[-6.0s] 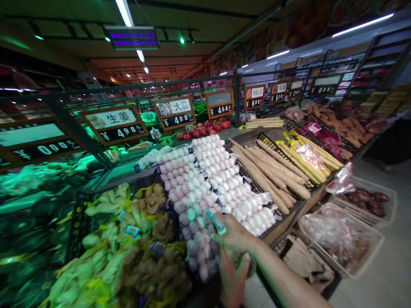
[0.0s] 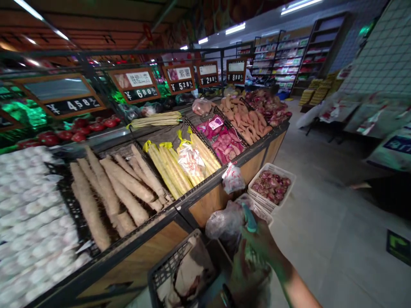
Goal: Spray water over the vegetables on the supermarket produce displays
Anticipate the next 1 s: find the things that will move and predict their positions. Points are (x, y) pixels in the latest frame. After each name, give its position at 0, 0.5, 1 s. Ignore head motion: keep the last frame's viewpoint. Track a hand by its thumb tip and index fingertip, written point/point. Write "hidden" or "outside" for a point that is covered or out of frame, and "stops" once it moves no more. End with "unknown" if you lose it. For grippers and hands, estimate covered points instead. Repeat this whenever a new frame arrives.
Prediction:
clear spray bottle: (254, 250) (276, 217) (255, 187)
left hand: (269, 277)/(251, 235) (292, 227)/(276, 220) (268, 191)/(255, 188)
right hand: (242, 227)/(242, 223) (259, 197)/(255, 190) (235, 175)/(233, 169)

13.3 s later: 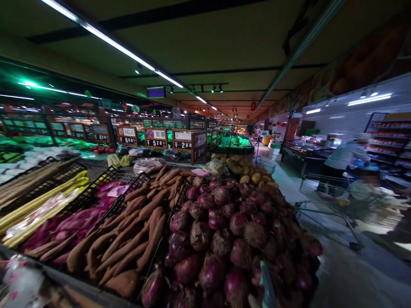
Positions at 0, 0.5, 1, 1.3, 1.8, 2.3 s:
clear spray bottle: (268, 291) (283, 293) (300, 295) outside outside outside

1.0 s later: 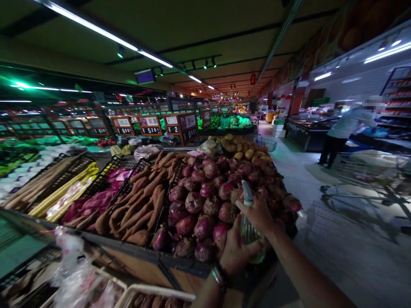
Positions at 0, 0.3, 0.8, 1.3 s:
clear spray bottle: (251, 228) (257, 237) (310, 296) (312, 248)
left hand: (266, 242)/(252, 216) (273, 252)/(258, 226) outside/(308, 285) (338, 270)/(307, 243)
right hand: (238, 201)/(240, 201) (241, 210)/(242, 204) (288, 260)/(288, 255) (291, 221)/(294, 220)

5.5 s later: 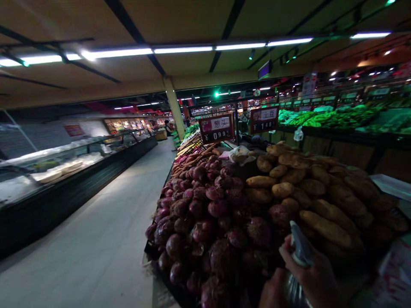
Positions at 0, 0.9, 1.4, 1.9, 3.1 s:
clear spray bottle: (297, 275) (370, 259) (331, 201) (318, 184) (395, 263)
right hand: (282, 248)/(286, 244) (349, 243)/(342, 227) (307, 181)/(304, 175) (296, 168)/(294, 164) (364, 244)/(359, 241)

